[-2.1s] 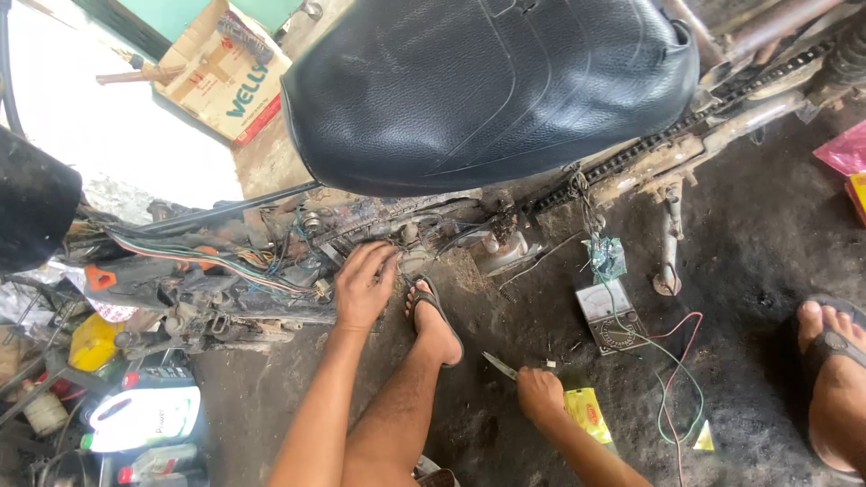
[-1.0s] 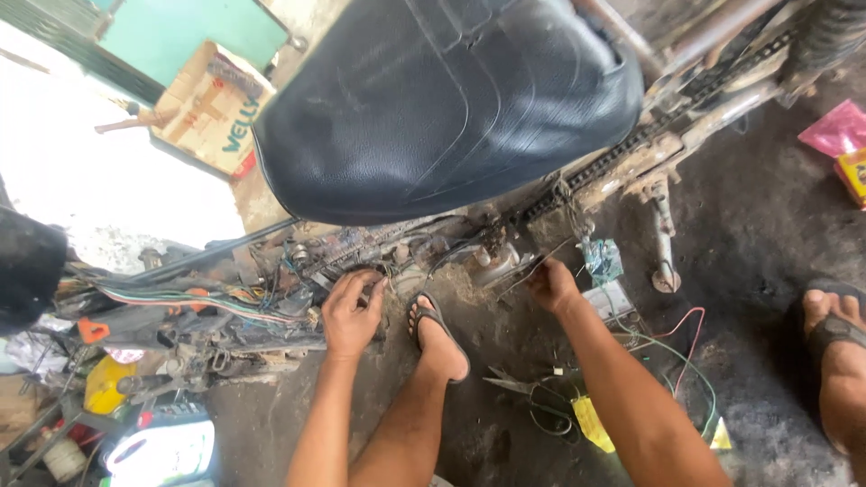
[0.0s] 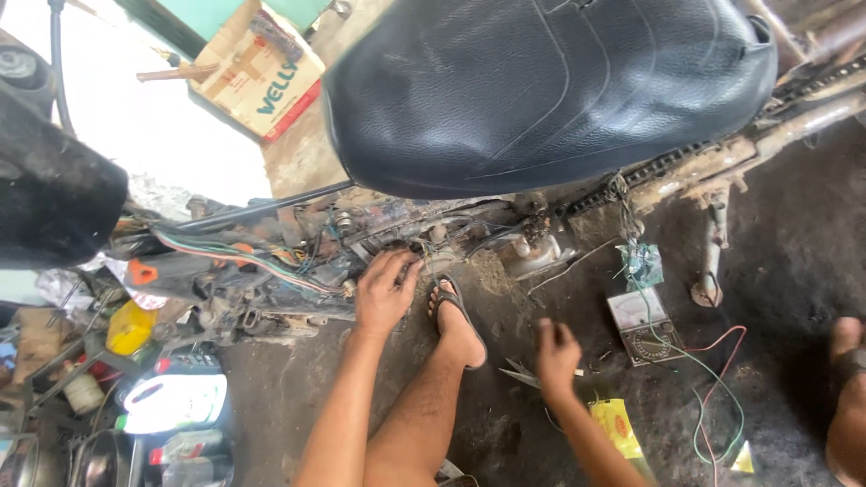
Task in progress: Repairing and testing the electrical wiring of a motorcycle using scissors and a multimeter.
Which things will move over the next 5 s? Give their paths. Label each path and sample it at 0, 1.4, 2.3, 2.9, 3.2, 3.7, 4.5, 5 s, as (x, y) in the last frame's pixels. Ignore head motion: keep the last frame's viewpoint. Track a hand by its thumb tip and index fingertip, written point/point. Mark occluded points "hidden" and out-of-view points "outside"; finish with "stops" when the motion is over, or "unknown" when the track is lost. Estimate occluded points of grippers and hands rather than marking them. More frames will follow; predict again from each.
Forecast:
right hand: (540, 321)/(550, 329) (492, 268)/(493, 264) (468, 279)/(463, 275) (476, 280)/(469, 271) (440, 287)/(438, 269) (441, 304)/(434, 284) (444, 301)/(437, 290) (453, 271)/(449, 264)

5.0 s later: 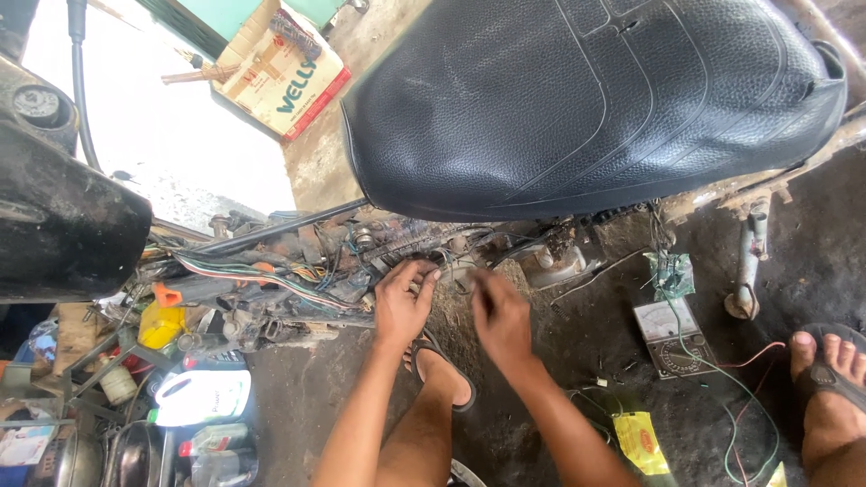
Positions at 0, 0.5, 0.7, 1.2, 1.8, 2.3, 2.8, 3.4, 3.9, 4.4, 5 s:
thin motorcycle wire ends: (444, 261) (454, 261) (455, 259) (455, 259) (457, 258) (460, 257) (462, 256) (465, 264) (460, 272) (463, 271) (456, 261)
left hand: (433, 271)/(433, 271) (450, 279)/(450, 273) (454, 269)/(455, 274) (453, 266)/(452, 269) (449, 263)/(450, 270) (455, 260)/(453, 266) (455, 252)/(455, 262) (451, 254)/(458, 269) (437, 277)/(438, 271) (456, 276)/(450, 263) (445, 266)/(446, 259)
right hand: (471, 285)/(467, 277) (471, 269)/(468, 265) (469, 271)/(466, 268) (473, 270)/(463, 265) (476, 271)/(461, 263) (474, 273)/(469, 264) (473, 271)/(475, 265) (486, 280)/(485, 276) (493, 284)/(487, 279) (485, 281)/(480, 276) (472, 269)/(464, 266)

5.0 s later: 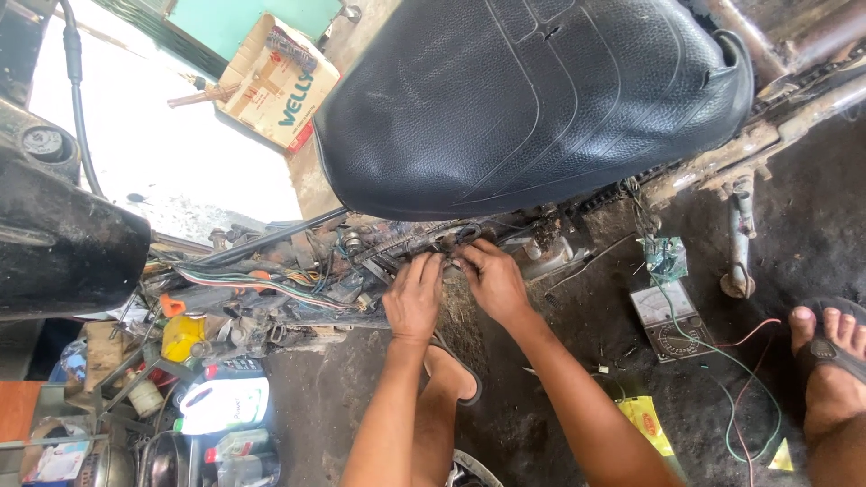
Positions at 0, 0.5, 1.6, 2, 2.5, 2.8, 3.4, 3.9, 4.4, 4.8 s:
left hand: (439, 263)/(440, 256) (443, 262)/(436, 260) (438, 270)/(437, 260) (447, 264)/(443, 271) (437, 271)/(434, 259) (443, 266)/(442, 264) (448, 268)/(439, 261) (446, 262)/(448, 271) (422, 266)/(430, 279) (439, 268)/(432, 265)

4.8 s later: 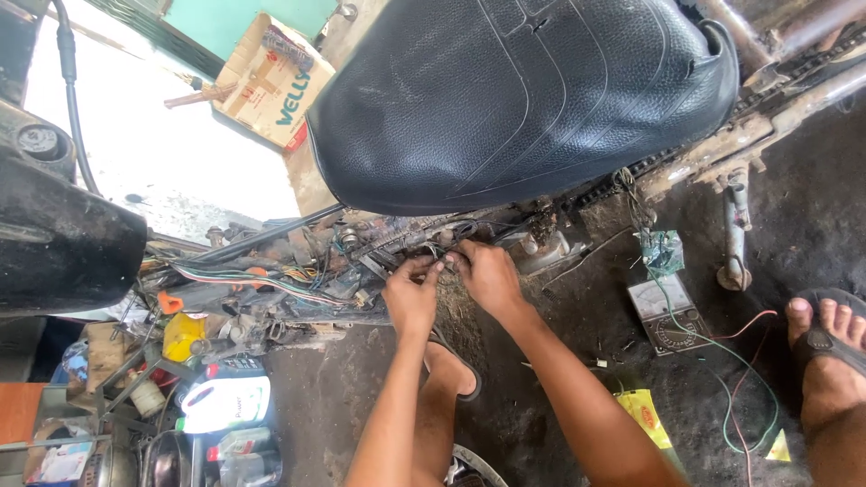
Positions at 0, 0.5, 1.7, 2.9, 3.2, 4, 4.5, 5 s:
metal scissors with dark handles: hidden hidden hidden (565, 367) (570, 364) (518, 345) (491, 336) (474, 321)
left hand: (437, 267)/(431, 264) (426, 261)/(431, 265) (432, 261)/(430, 257) (436, 256)/(434, 250) (441, 248)/(435, 241) (436, 250)/(430, 239) (426, 264)/(423, 247) (426, 268)/(425, 259)
right hand: (456, 259)/(458, 261) (457, 259)/(461, 261) (463, 266)/(457, 255) (580, 380)/(584, 377) (591, 381)/(592, 357) (511, 358)/(521, 357) (486, 355)/(493, 343) (474, 342)/(483, 347)

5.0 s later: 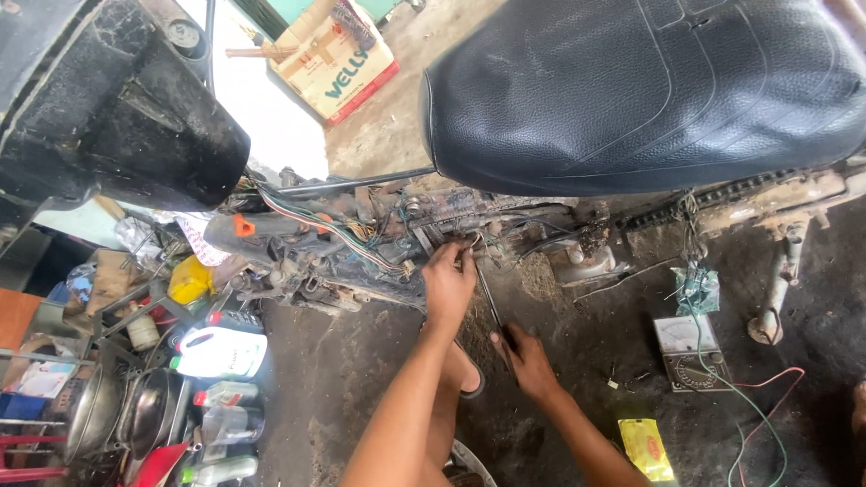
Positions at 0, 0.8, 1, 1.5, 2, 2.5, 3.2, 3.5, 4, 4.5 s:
metal scissors with dark handles: (497, 318) (493, 306) (494, 300) (493, 294) (492, 288) (494, 298) (523, 350) (535, 374) (549, 386) (549, 384)
left hand: (464, 255)/(464, 246) (462, 251)/(467, 250) (462, 250)/(468, 251) (465, 253)/(468, 254) (468, 255)/(470, 257) (466, 255)/(466, 256) (483, 260)/(484, 249) (489, 249)/(492, 241) (481, 258)/(485, 250) (467, 264)/(464, 265)
right hand: (493, 338)/(499, 346) (494, 314)/(491, 320) (493, 306)/(493, 306) (493, 303)/(491, 319) (490, 297)/(501, 313) (493, 312)/(505, 324) (516, 360)/(527, 365) (531, 386)/(552, 395) (550, 404)/(564, 404) (547, 404)/(566, 403)

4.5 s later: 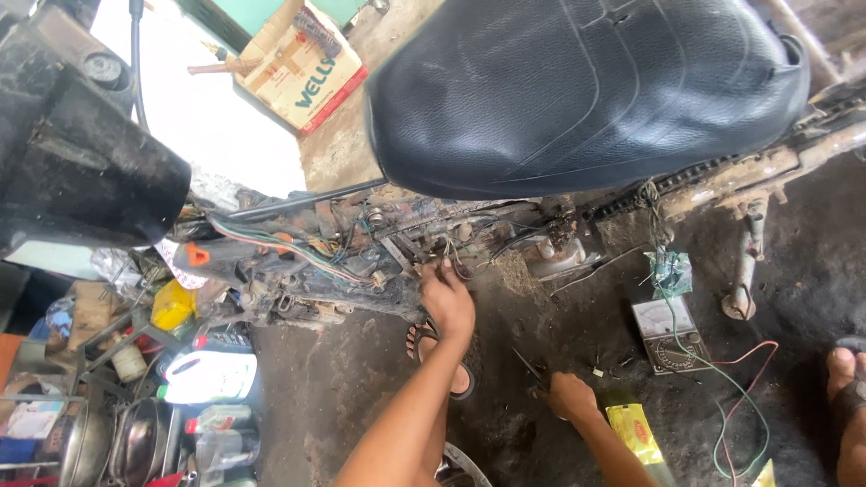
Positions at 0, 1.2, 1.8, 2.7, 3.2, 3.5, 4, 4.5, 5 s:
metal scissors with dark handles: (540, 376) (485, 369) (464, 297) (468, 293) (466, 301) (504, 355) (550, 399) (573, 412) (573, 412)
left hand: (445, 266)/(442, 266) (426, 251)/(420, 256) (429, 256)/(422, 258) (430, 253)/(430, 252) (437, 264)/(430, 260) (448, 276)/(440, 275) (482, 298)/(472, 295) (523, 337)/(514, 310) (534, 340)/(532, 320)
right hand: (539, 396)/(558, 394) (477, 351)/(475, 376) (460, 305)/(465, 335) (464, 289)/(472, 321) (464, 309)/(474, 335) (503, 360)/(518, 361) (523, 357)/(530, 322) (723, 287)/(717, 284) (688, 287)/(681, 272)

